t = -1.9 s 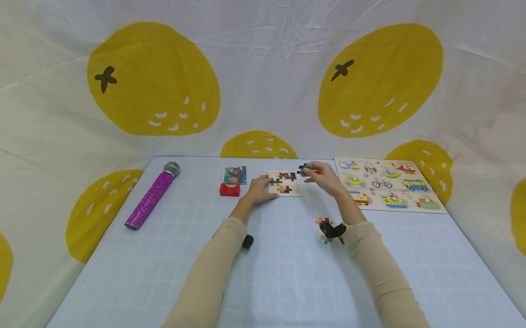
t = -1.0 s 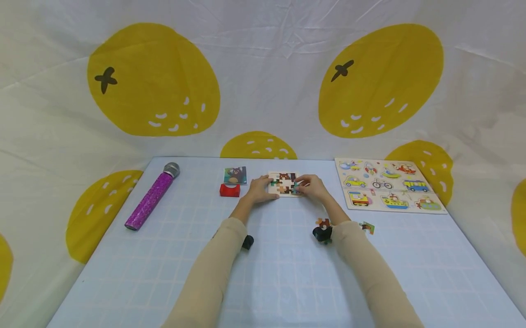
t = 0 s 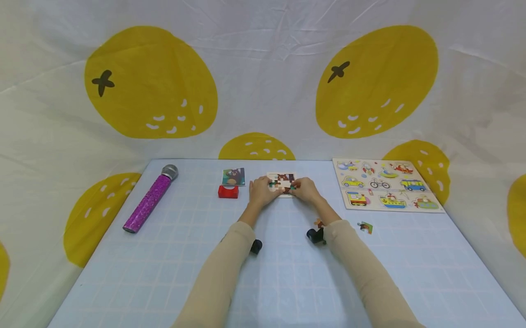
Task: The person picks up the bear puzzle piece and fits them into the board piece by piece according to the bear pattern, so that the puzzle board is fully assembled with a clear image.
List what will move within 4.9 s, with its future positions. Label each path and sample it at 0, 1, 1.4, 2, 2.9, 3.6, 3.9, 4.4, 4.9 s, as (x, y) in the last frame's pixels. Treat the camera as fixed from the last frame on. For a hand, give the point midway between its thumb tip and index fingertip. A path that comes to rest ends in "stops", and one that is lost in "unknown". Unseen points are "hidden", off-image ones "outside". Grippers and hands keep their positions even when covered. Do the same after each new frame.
right hand: (290, 189) (287, 193) (288, 194) (288, 191) (291, 190) (301, 191) (313, 199) (327, 215) (326, 225)

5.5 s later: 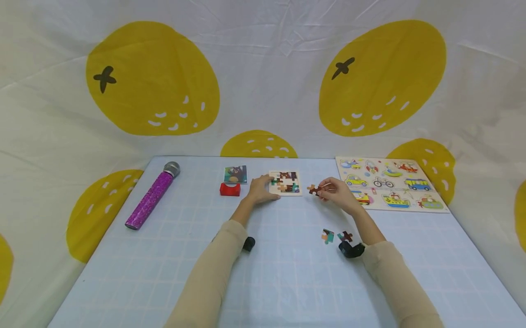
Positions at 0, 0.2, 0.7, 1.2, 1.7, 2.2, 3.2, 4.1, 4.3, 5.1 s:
brown and orange center puzzle piece: (315, 190) (309, 183) (304, 179) (296, 177) (289, 178) (283, 178) stops
right hand: (319, 191) (312, 184) (304, 178) (298, 176) (291, 175) (286, 176) (282, 179) (283, 183) stops

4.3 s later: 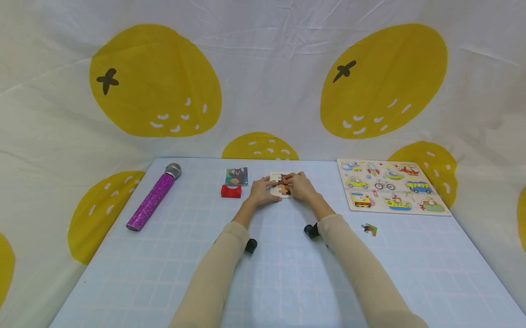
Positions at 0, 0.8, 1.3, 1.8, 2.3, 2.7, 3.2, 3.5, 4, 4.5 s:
right hand: (284, 185) (284, 186) (280, 182) (281, 182) (282, 184) (286, 188) (286, 189) (287, 190) (311, 204) (327, 234)

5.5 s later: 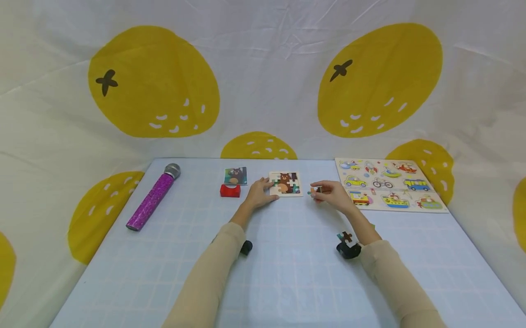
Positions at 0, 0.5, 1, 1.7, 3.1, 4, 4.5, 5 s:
teal and peach corner puzzle piece: (315, 190) (307, 181) (299, 180) (294, 182) (294, 180) (290, 178) (284, 176) (276, 186)
right hand: (312, 191) (304, 180) (297, 178) (295, 178) (297, 175) (295, 175) (287, 174) (277, 186)

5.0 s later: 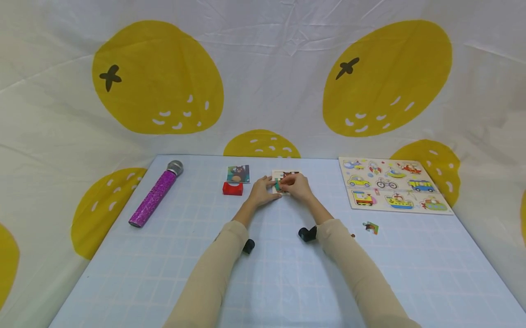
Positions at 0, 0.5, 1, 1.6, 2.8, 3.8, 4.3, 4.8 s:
green corner puzzle piece: (372, 227) (372, 227) (372, 227) (372, 227) (370, 226) (358, 203) (336, 179) (321, 173)
right hand: (280, 185) (278, 189) (278, 190) (281, 191) (369, 223) (359, 200) (338, 177) (324, 170)

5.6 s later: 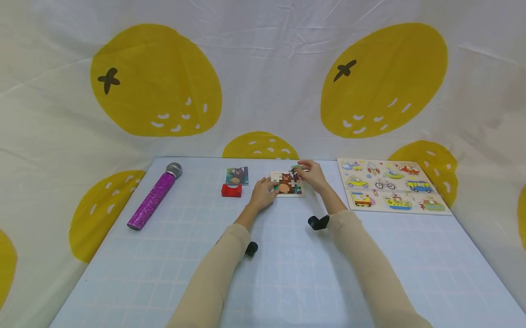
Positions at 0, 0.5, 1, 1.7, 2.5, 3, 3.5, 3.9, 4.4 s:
green corner puzzle piece: (296, 170) (281, 174) stops
dark brown and blue edge puzzle piece: (349, 238) (349, 238) (349, 238) (349, 238) (349, 238) (349, 238) (349, 238) (346, 236) (333, 198)
right hand: (297, 167) (280, 171) (276, 173) (276, 179) (303, 180) (337, 198) (349, 238) (347, 238) (338, 200)

